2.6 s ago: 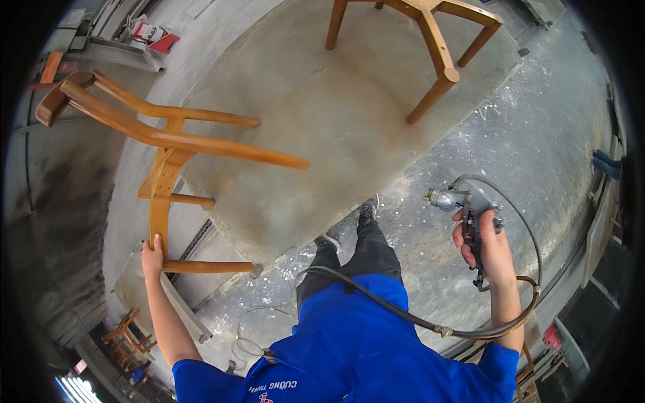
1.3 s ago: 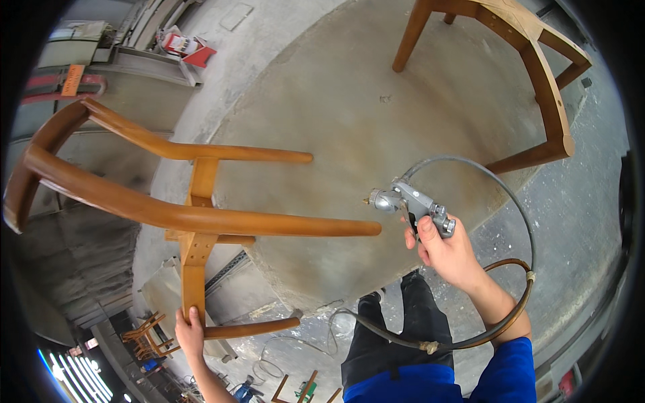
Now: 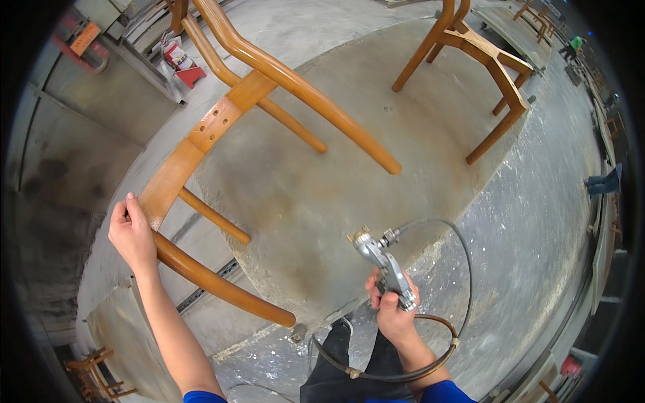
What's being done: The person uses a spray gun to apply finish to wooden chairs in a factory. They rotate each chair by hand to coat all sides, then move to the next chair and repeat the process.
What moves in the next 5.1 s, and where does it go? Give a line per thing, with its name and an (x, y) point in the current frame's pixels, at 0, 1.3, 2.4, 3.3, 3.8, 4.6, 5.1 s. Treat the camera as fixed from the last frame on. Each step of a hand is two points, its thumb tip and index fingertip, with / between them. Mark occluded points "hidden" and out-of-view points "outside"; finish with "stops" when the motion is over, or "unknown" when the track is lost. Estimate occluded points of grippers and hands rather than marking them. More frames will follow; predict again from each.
wooden chair frame: (215, 123) (192, 128) (223, 119) (314, 122) (371, 111) (351, 98) (318, 93)
metal spray gun: (386, 266) (461, 347) (422, 301) (433, 287) (510, 328) (523, 328) (542, 356)
dark spray gun hose: (355, 374) (526, 378) outside (427, 383) outside outside outside
left hand: (129, 194)/(136, 206) (246, 271)/(232, 270) (263, 281)/(250, 282) (314, 280)/(309, 281) (244, 340)/(244, 340) (325, 178)/(333, 203) (286, 137)/(274, 142)
right hand: (387, 293)/(379, 270) (510, 383)/(450, 347) (441, 325)/(411, 309) (439, 293)/(423, 304) (532, 329)/(492, 336) (541, 342)/(502, 333) (560, 366)/(522, 356)

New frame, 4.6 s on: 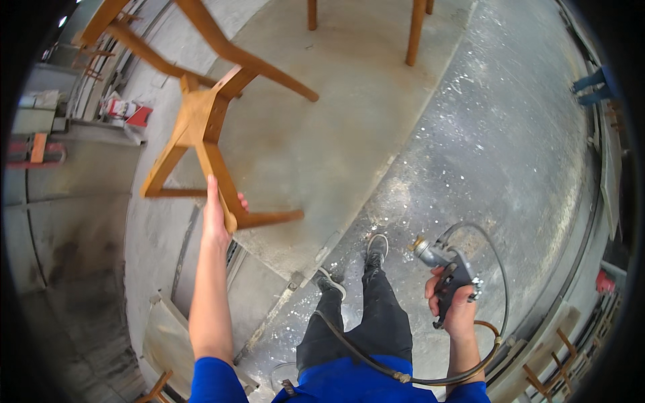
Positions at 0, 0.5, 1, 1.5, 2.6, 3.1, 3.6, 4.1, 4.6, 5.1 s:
wooden chair frame: (200, 114) (197, 110) (195, 112) (176, 128) (167, 104) (167, 98) (168, 97) (171, 91) (180, 85) (190, 78)
metal spray gun: (451, 269) (487, 307) (455, 316) outside (396, 363) (419, 331) (425, 246) (316, 209) (338, 217) (367, 159)
dark spray gun hose: (402, 378) (434, 385) (386, 402) outside outside outside (497, 365) (325, 325) (346, 307) (330, 286)
left hand: (210, 177)/(233, 188) (184, 158)/(187, 160) (181, 191)/(175, 189) (161, 192)/(166, 200) (245, 222)/(230, 227) (249, 221)/(230, 224) (250, 220)/(236, 222) (252, 219)/(240, 222) (262, 217)/(241, 222) (275, 218)/(251, 222)
right hand: (472, 291)/(432, 273) (513, 327)/(462, 303) (468, 330)/(442, 317) outside/(450, 400) outside/(393, 335) outside/(401, 306) (456, 334)/(418, 248) (318, 233)/(315, 216) (332, 234)/(335, 226) (372, 181)/(356, 175)

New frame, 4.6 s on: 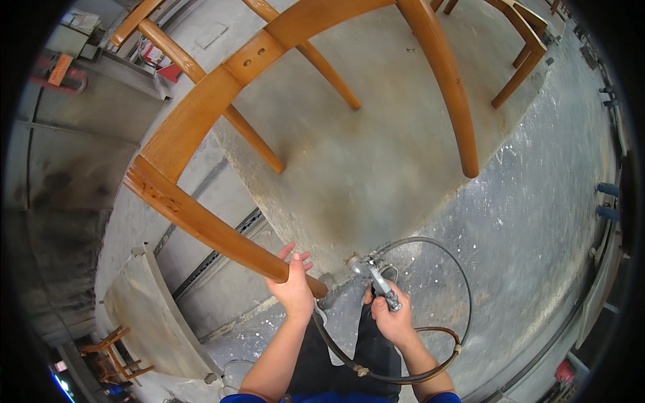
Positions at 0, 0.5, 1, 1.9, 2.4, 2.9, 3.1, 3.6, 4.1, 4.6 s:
wooden chair frame: (254, 57) (271, 55) (317, 44) (353, 24) stops
metal spray gun: (378, 279) (443, 243) (465, 277) (419, 381) (354, 389) outside outside (594, 323) hidden hidden
dark spray gun hose: (361, 371) (370, 366) (460, 386) outside outside (308, 402) (324, 400) outside outside (608, 219)
left hand: (295, 255)/(264, 247) (308, 257)/(275, 249) (343, 222)/(322, 217) (264, 316)/(264, 320) (285, 342)/(296, 330) (313, 346)/(310, 336) (310, 339)/(307, 332) (283, 329)/(279, 323) (312, 175)/(309, 185) (365, 87)/(325, 118)
right hand: (369, 296)/(370, 285) (447, 275)/(421, 252) (458, 282)/(450, 283) (412, 396)/(404, 378) (333, 401)/(356, 393) outside outside unknown

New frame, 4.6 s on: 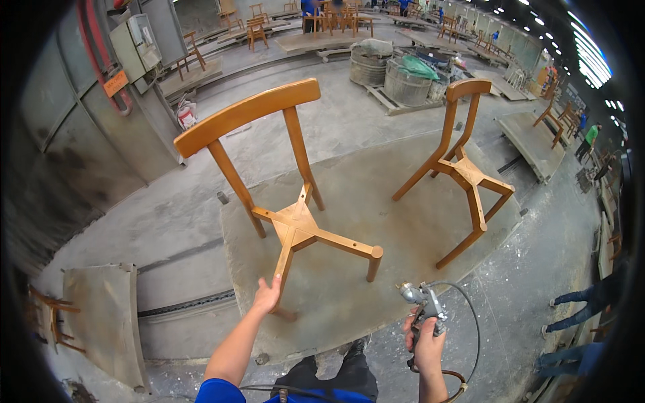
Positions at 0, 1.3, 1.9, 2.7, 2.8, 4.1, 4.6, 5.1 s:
wooden chair frame: (295, 225) (280, 228) (297, 247) (295, 250) (295, 250) (340, 231) stops
metal spray gun: (426, 303) (337, 317) hidden hidden (86, 10) (417, 358) outside outside
dark spray gun hose: (312, 394) (299, 395) hidden hidden hidden outside outside outside
left hand: (278, 276)/(259, 278) (262, 275)/(265, 292) (293, 297)/(291, 308) (293, 302)/(284, 304) (293, 302)/(284, 304) (343, 305)/(342, 311) (263, 363)/(268, 372) (205, 353)/(212, 362)
right hand: (435, 318)/(414, 314) (355, 370)/(344, 317) unknown

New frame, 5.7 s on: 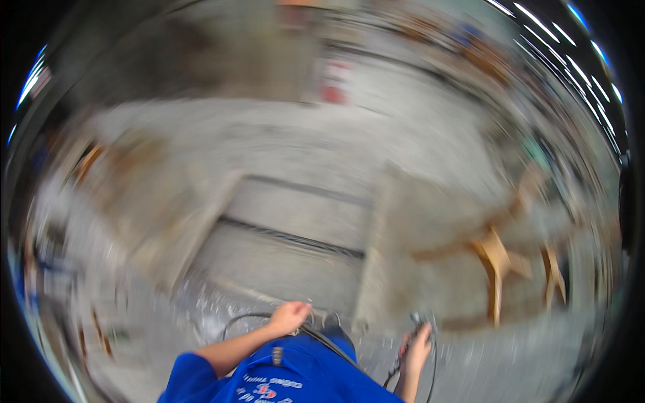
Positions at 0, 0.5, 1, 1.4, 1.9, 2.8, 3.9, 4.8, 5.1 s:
metal spray gun: (415, 330) (256, 248) (123, 274) (87, 253) (59, 228) (60, 190) (56, 185) stops
dark spray gun hose: (338, 351) (258, 336) (131, 344) (78, 305) (54, 279) (69, 220) (43, 213) (39, 204) (39, 204)
left hand: (308, 307)/(305, 313) (206, 362)/(219, 365) (104, 369)/(113, 368) (53, 313)/(59, 311) (43, 284)/(47, 284) (53, 203)/(55, 206) (85, 159)/(86, 158) (81, 158)/(83, 165) (83, 169)/(84, 170)
right hand: (430, 324)/(411, 334) (256, 230)/(259, 252) (119, 270)/(126, 280) (83, 246)/(87, 253) (58, 226)/(61, 231) (56, 189)/(60, 191) (54, 183)/(60, 182) stops

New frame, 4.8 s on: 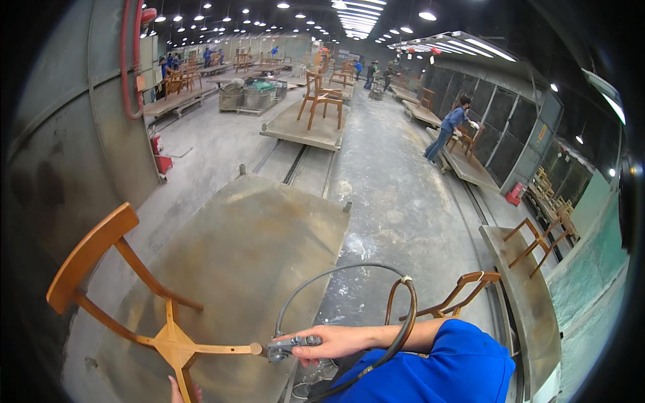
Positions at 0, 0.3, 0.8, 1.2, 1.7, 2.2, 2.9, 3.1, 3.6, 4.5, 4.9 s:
metal spray gun: (289, 348) (287, 347) (304, 299) (336, 243) (336, 235) (317, 272) (286, 327) (299, 304) (324, 298) (319, 357) (322, 333)
wooden chair frame: (175, 346) (177, 342) (179, 351) (179, 305) (174, 286) (161, 324) (161, 324) (161, 324) (161, 324) (148, 334) (176, 373)
dark spray gun hose: (407, 324) (407, 323) (405, 285) (414, 238) (409, 226) (409, 272) (387, 305) (393, 286) (391, 303) (395, 382) (395, 359)
left hand: (171, 376)/(188, 382) (197, 383)/(199, 387) (214, 378)/(219, 383) (199, 318)/(202, 320) (195, 311)/(198, 312) (189, 313)/(196, 322) (272, 355)/(273, 357) (277, 359)/(277, 362) (254, 394)/(248, 396) (134, 371)/(131, 370) outside
right hand: (293, 353)/(274, 343) (292, 355)/(272, 345) (308, 299)/(288, 301) (340, 242)/(324, 247) (341, 230)/(325, 237) (322, 270)/(308, 280) (288, 324)/(287, 340) (299, 300)/(300, 318) (330, 292)/(330, 312) (323, 354)/(323, 371) (331, 330)/(314, 338)

